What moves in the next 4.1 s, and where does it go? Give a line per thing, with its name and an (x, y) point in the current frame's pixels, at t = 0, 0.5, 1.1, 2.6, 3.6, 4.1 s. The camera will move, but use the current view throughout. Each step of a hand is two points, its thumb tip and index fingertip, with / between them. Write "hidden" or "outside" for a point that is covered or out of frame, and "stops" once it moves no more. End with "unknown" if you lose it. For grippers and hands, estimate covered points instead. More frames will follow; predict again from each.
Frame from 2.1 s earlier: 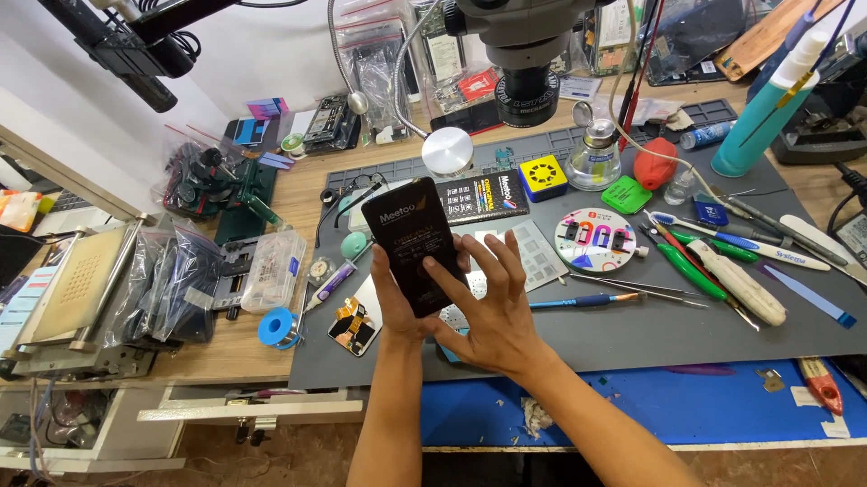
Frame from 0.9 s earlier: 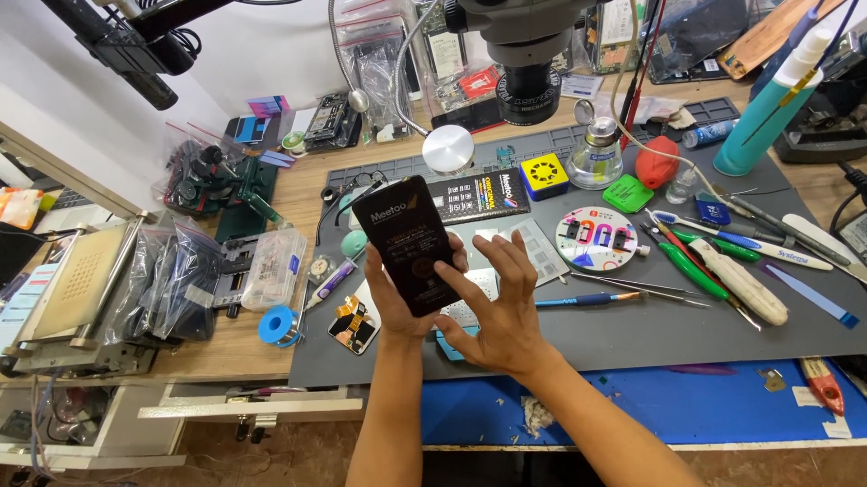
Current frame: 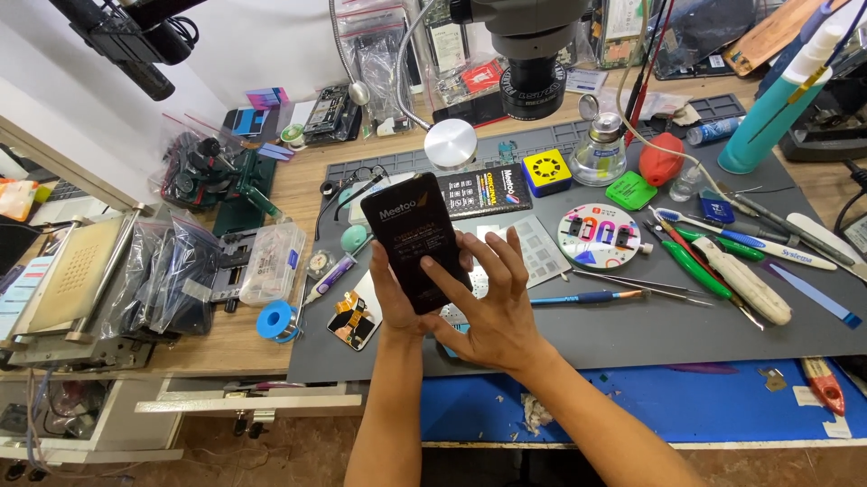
left hand: (370, 240)/(443, 226) (375, 239)/(450, 223) (390, 241)/(452, 220) (368, 238)/(439, 216) (363, 252)/(448, 225) (381, 258)/(464, 232)
right hand: (419, 316)/(420, 262) (423, 306)/(427, 252) (431, 177)/(439, 173) (471, 324)/(479, 324) (471, 326)/(478, 331) (469, 330)/(469, 339)

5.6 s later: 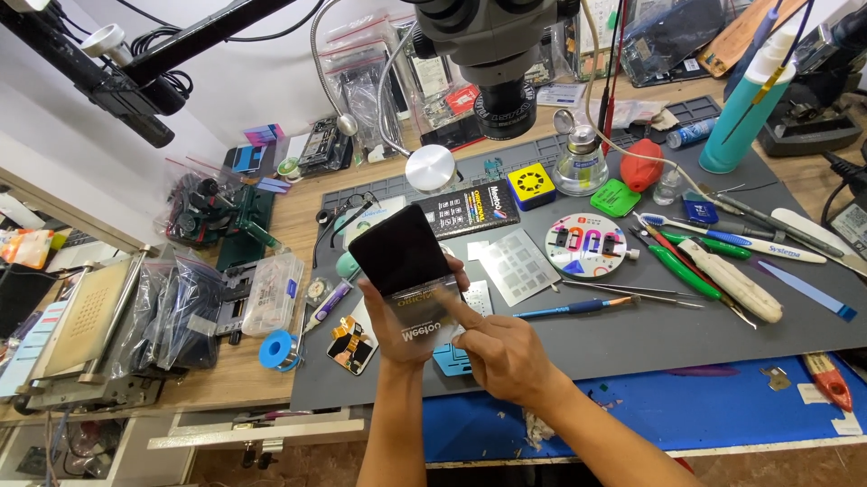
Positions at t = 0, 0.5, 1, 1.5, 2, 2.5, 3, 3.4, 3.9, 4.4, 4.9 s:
black phone screen with printed protective film: (406, 264) (407, 265) (405, 263) (366, 239) (337, 232) (336, 233) (332, 233) (332, 234) (330, 236) (317, 233) (314, 233)
left hand: (363, 281)/(443, 255) (363, 282)/(442, 253) (362, 280)/(440, 252) (319, 244)/(403, 228) (287, 237)/(370, 215) (284, 238)/(366, 212) (284, 241)/(362, 214) (284, 249)/(363, 217) (283, 251)/(362, 218) (268, 244)/(340, 204) (263, 244)/(336, 205)
right hand: (462, 336)/(468, 346) (464, 335)/(467, 343) (469, 339)/(467, 347) (475, 335)/(464, 337) stops

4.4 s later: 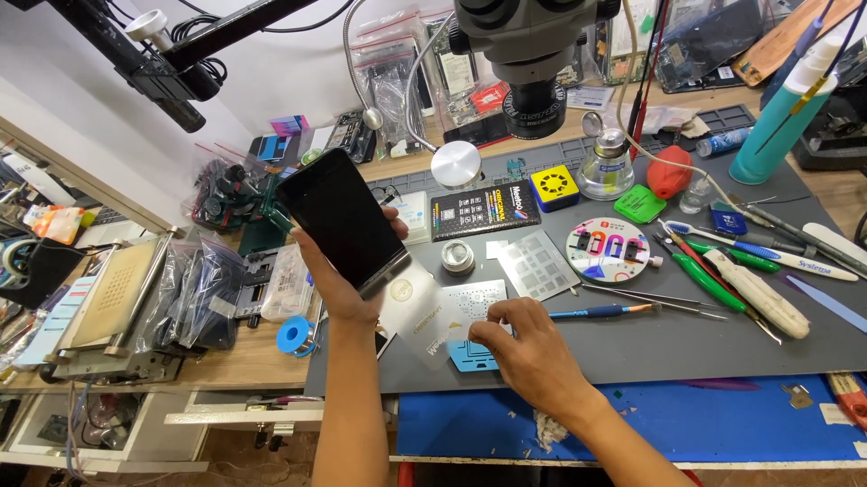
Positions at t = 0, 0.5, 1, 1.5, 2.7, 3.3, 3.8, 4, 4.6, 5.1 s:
black phone screen with printed protective film: (345, 223) (343, 223) (346, 226) (356, 225) (383, 227) (386, 232) (393, 234) stops
left hand: (298, 232)/(368, 196) (294, 231)/(365, 197) (301, 232)/(375, 204) (309, 231)/(393, 211) (331, 246)/(425, 214) (334, 250)/(429, 216) (343, 251)/(435, 220) (353, 252)/(440, 219) (354, 253)/(437, 222) (352, 251)/(431, 221)
right hand: (483, 336)/(478, 331) (482, 339)/(477, 333) (481, 342)/(475, 335) (467, 363)/(462, 348) (448, 321)/(440, 280) (460, 314)/(445, 272) (461, 319)/(442, 283) (468, 316)/(459, 273) (476, 319)/(450, 279) (459, 340)/(414, 315)

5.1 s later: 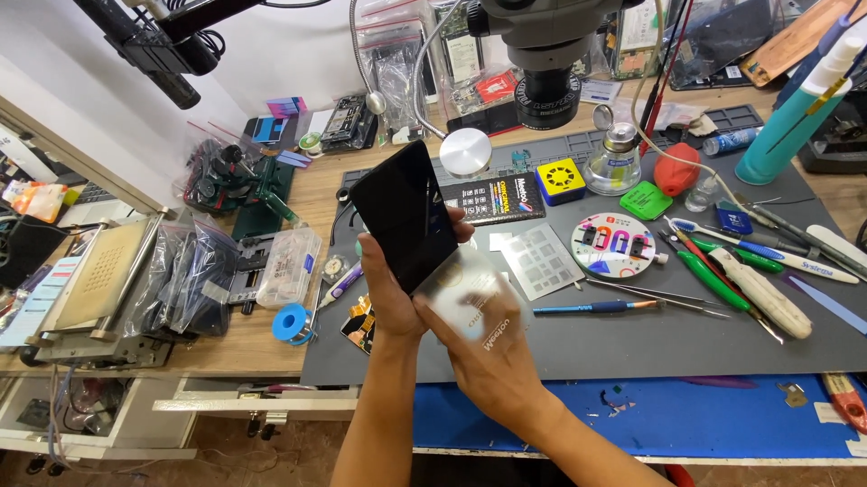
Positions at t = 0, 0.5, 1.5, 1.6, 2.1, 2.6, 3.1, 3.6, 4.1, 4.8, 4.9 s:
right hand: (463, 332)/(420, 305) (480, 311)/(465, 265) (475, 310)/(454, 273) (460, 321)/(434, 290) (452, 315)/(447, 278) (473, 322)/(428, 299) (475, 315)/(466, 278) (468, 324)/(420, 303) (504, 316)/(466, 279) (501, 316)/(476, 285) (498, 309)/(479, 283)

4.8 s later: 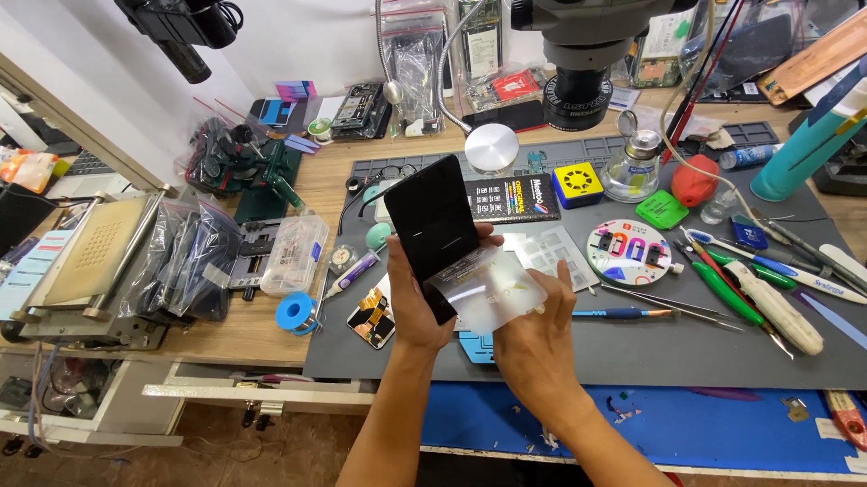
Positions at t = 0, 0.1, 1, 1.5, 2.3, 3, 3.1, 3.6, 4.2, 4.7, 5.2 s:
black phone screen with printed protective film: (435, 233) (438, 233) (447, 240) (444, 242) (444, 242) (448, 246) (446, 250) (446, 252) (456, 262) (455, 256) (449, 258)
left hand: (390, 238)/(472, 218) (394, 237)/(471, 217) (405, 250)/(480, 223) (401, 249)/(477, 230) (401, 249)/(471, 228) (404, 258)/(480, 231) (400, 258)/(487, 239) (399, 262)/(484, 236) (404, 259)/(480, 238) (406, 243)/(478, 229) (400, 250)/(468, 236)
right hand: (517, 316)/(495, 284) (514, 309)/(498, 282) (501, 315)/(500, 274) (471, 325)/(451, 292) (470, 327)/(451, 294) (472, 326)/(440, 302) (484, 323)/(460, 286) (492, 315)/(463, 282) (545, 283)/(511, 237) (557, 286)/(548, 256) (562, 277)/(549, 250)

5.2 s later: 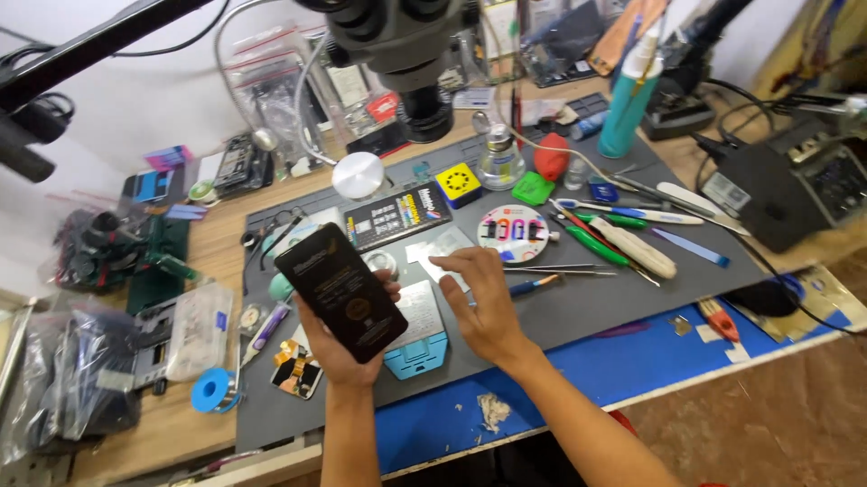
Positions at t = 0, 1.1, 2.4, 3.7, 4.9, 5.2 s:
black phone screen with printed protective film: (343, 291) (329, 289) (443, 223) (389, 220) stops
left hand: (292, 297)/(355, 265) (283, 291)/(337, 261) (294, 333)/(307, 319) (328, 328)/(329, 319) (344, 318)/(346, 311) (331, 319)/(356, 320)
right hand: (446, 279)/(431, 257) (421, 291)/(417, 281) (456, 224)/(464, 233) (389, 212)/(387, 189) (510, 268)/(513, 310) (497, 279)/(519, 320)

